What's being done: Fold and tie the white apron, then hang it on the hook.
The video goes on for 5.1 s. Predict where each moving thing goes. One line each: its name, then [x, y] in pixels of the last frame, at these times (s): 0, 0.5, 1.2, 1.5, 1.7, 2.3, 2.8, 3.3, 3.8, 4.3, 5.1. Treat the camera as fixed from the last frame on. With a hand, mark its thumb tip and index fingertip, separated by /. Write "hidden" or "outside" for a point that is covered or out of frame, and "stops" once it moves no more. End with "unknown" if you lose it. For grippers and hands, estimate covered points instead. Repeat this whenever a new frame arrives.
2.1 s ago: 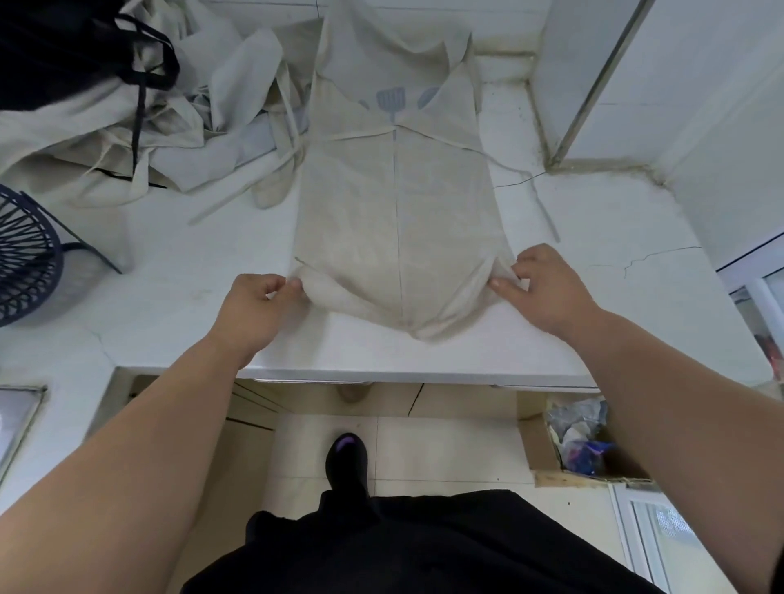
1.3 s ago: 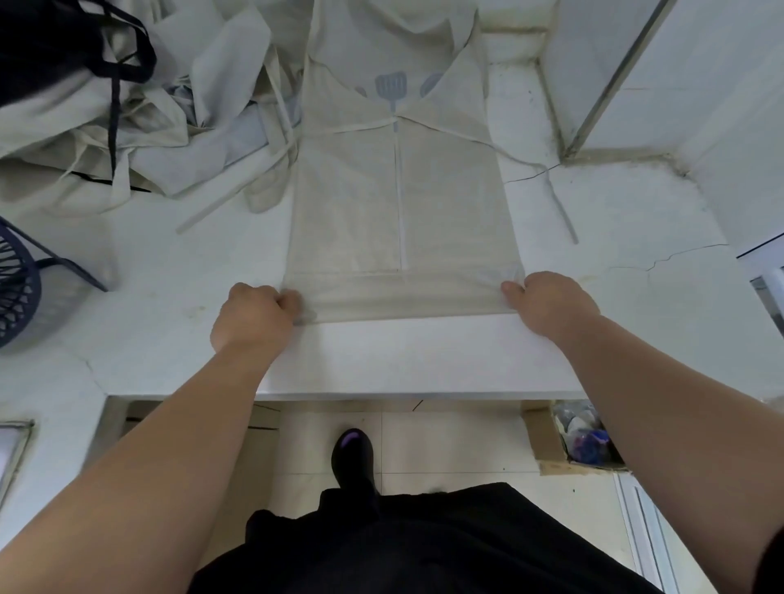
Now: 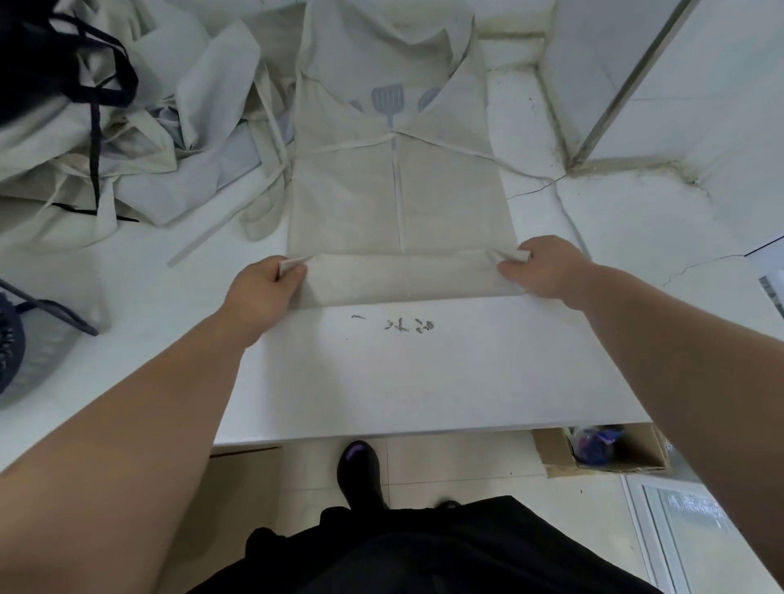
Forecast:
white cooking apron: [397, 169] [395, 169] [397, 166] [405, 184] [414, 197] [416, 253] [418, 243] [411, 221] [413, 213] [414, 210] [403, 197]
left hand: [300, 261]/[301, 278] [413, 292]/[417, 255] [359, 312]/[338, 255] [359, 330]/[348, 281] [348, 337]/[359, 288] [369, 401]/[360, 355] [366, 383]/[378, 340] [321, 311]/[318, 307] [312, 291]/[290, 308] [368, 318]/[378, 285] [360, 261]/[349, 273]
right hand: [500, 263]/[514, 273] [417, 273]/[416, 242] [433, 303]/[460, 255] [433, 327]/[463, 282] [440, 330]/[469, 297] [456, 396]/[461, 343] [464, 347]/[480, 364] [500, 316]/[508, 320] [518, 298]/[531, 291] [476, 331]/[469, 290] [479, 270]/[493, 283]

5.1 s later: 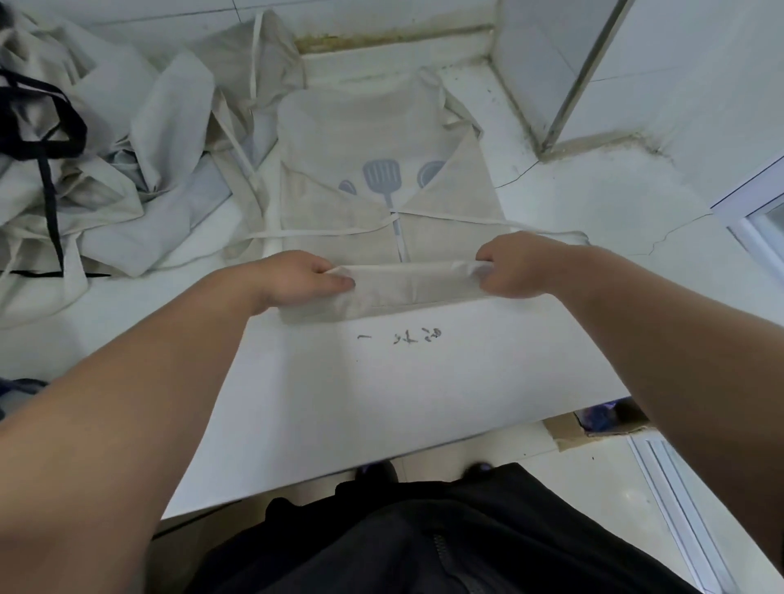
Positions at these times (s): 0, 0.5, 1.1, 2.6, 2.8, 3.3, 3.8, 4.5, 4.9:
white cooking apron: [390, 208] [391, 197] [389, 197] [380, 167] [380, 169] [379, 169] [385, 179] [398, 223] [397, 222]
left hand: [356, 280]/[346, 294] [404, 290]/[402, 263] [387, 310]/[354, 252] [298, 228]/[296, 229] [292, 232]/[290, 231] [391, 244]/[369, 206] [367, 279]/[344, 244] [366, 281]/[384, 233] [395, 303]/[365, 247]
right hand: [476, 269]/[493, 280] [432, 278]/[428, 246] [434, 288]/[436, 245] [460, 182]/[480, 185] [476, 188]/[481, 183] [416, 225]/[421, 193] [424, 242]/[439, 222] [462, 244]/[444, 221] [434, 285]/[438, 235]

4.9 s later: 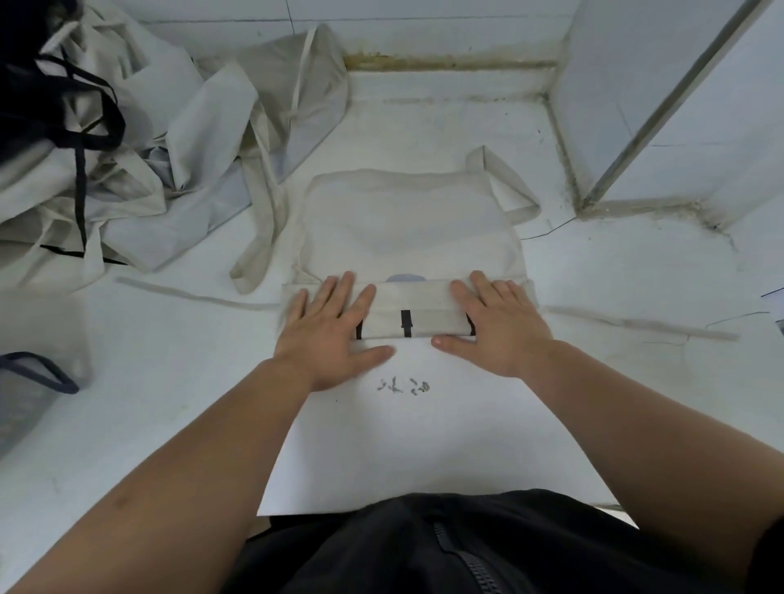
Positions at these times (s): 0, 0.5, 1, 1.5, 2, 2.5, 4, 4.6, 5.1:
white cooking apron: [408, 261] [411, 246] [407, 241] [408, 260] [414, 286] [416, 287] [415, 302] [423, 325] [430, 333]
left hand: [389, 345]/[372, 280] [357, 264]/[352, 276] [418, 282]/[396, 234] [392, 297]/[388, 279] [390, 275]/[376, 264] [402, 314]/[401, 256] [340, 326]/[359, 318] [401, 356]/[390, 302] [392, 329]/[386, 295]
right hand: [433, 334]/[450, 279] [462, 279]/[482, 279] [416, 270]/[431, 231] [417, 284]/[435, 278] [449, 262]/[454, 253] [435, 303]/[446, 259] [495, 311]/[460, 287] [461, 359]/[470, 295] [482, 317]/[489, 323]

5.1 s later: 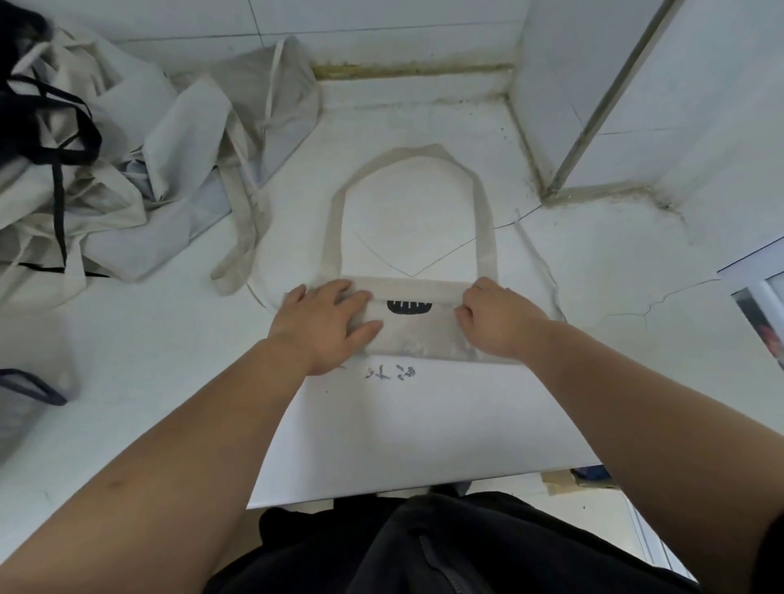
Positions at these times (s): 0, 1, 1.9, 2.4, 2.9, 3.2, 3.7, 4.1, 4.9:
white cooking apron: [413, 321] [411, 286] [407, 293] [388, 285] [399, 279] [401, 275] [416, 268] [399, 268] [389, 271]
left hand: [376, 319]/[368, 288] [383, 273]/[351, 283] [303, 285]/[271, 251] [312, 276]/[262, 299] [346, 286]/[344, 244] [397, 294]/[340, 245] [406, 303]/[367, 250] [407, 302]/[365, 248] [388, 265]/[377, 264]
right hand: [460, 302]/[468, 308] [440, 272]/[478, 285] [426, 299]/[445, 259] [402, 290]/[415, 250] [399, 282]/[410, 244] [401, 282]/[416, 238] [483, 234]/[520, 262] [440, 261]/[426, 242] [405, 269]/[400, 268]

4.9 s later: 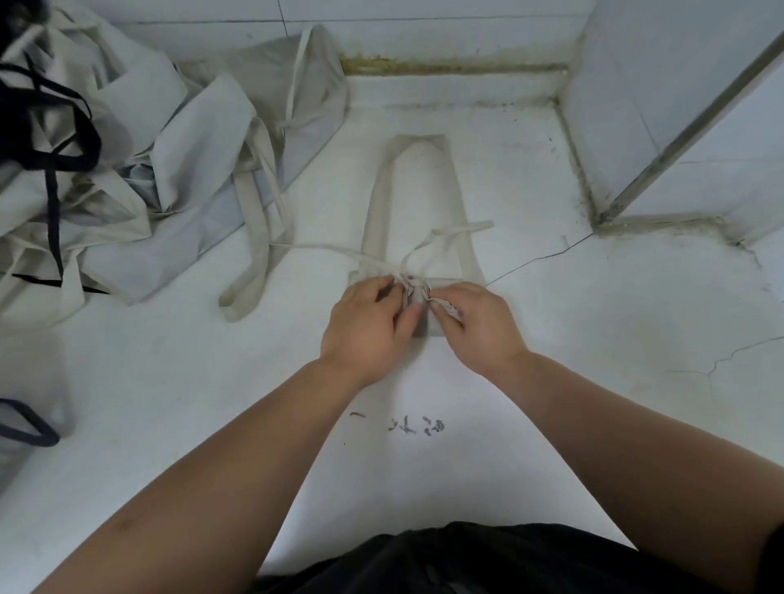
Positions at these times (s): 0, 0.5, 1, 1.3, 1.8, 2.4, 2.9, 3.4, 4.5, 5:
left hand: [418, 302]/[403, 293] [398, 283]/[401, 290] [400, 275]/[419, 280] [404, 269]/[407, 288] [401, 274]/[406, 292] [400, 280]/[410, 273] [397, 278]/[408, 270] [396, 278]/[408, 274] [363, 271]/[376, 282] [326, 290]/[346, 293]
right hand: [436, 304]/[430, 301] [407, 285]/[418, 303] [402, 283]/[414, 302] [408, 282]/[418, 302] [403, 290]/[416, 300] [423, 277]/[406, 253] [407, 273]/[399, 271] [425, 242]/[432, 233] [464, 272]/[498, 267] [430, 291]/[430, 258]

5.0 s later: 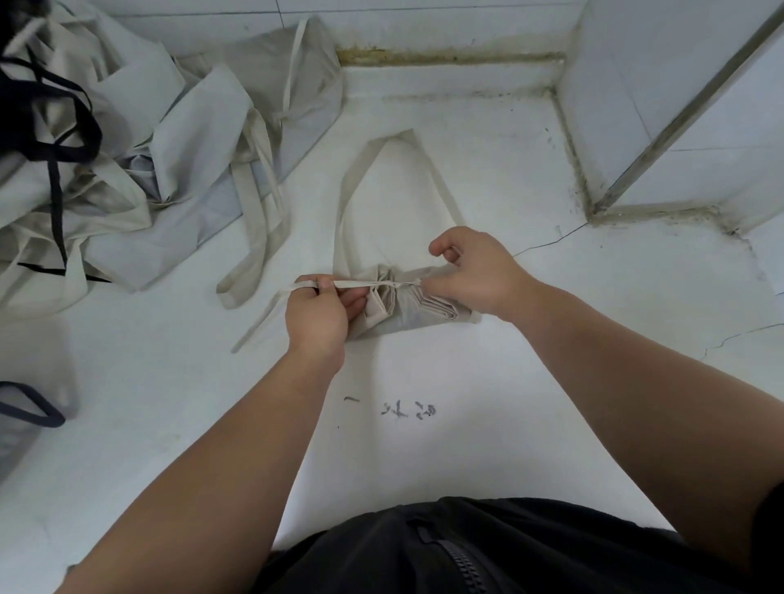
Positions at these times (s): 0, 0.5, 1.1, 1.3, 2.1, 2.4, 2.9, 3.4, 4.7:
white cooking apron: [405, 301] [408, 302] [413, 294] [412, 293] [413, 294] [415, 296] [402, 281] [397, 279] [393, 277]
left hand: [322, 279]/[341, 282] [338, 267]/[354, 277] [363, 274]/[379, 283] [365, 265]/[390, 279] [421, 285]/[416, 288] [408, 281]/[404, 289] [386, 264]/[400, 262] [318, 247]/[343, 263] [357, 266]/[356, 265]
right hand: [423, 279]/[423, 247] [455, 277]/[445, 265] [450, 276]/[445, 279] [433, 283]/[425, 293] [427, 283]/[435, 303] [429, 274]/[425, 276] [406, 250]/[417, 261] [428, 259]/[442, 266] [435, 315]/[414, 263]

